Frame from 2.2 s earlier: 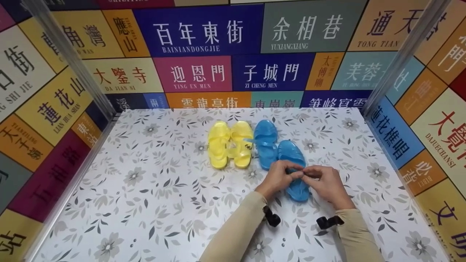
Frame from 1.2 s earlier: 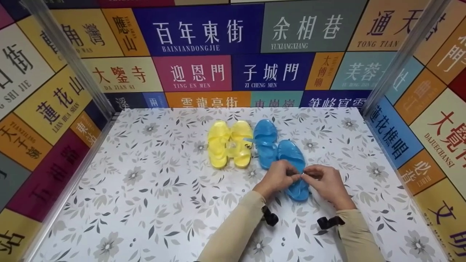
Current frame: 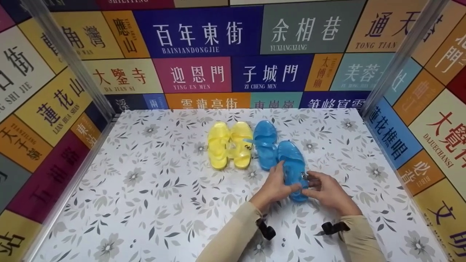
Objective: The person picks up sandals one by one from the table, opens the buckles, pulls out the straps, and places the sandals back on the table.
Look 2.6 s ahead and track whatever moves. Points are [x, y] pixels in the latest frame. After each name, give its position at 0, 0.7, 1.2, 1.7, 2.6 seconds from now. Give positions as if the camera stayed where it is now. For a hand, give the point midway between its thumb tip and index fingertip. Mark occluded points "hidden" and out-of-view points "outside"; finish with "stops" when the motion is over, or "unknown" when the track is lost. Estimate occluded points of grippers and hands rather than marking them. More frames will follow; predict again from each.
blue plastic sandal: [293, 170] [293, 169] [297, 165] [295, 157] [292, 146]
left hand: [296, 168] [296, 186] [297, 180] [298, 171] [295, 160]
right hand: [309, 177] [306, 192] [308, 188] [308, 177] [305, 161]

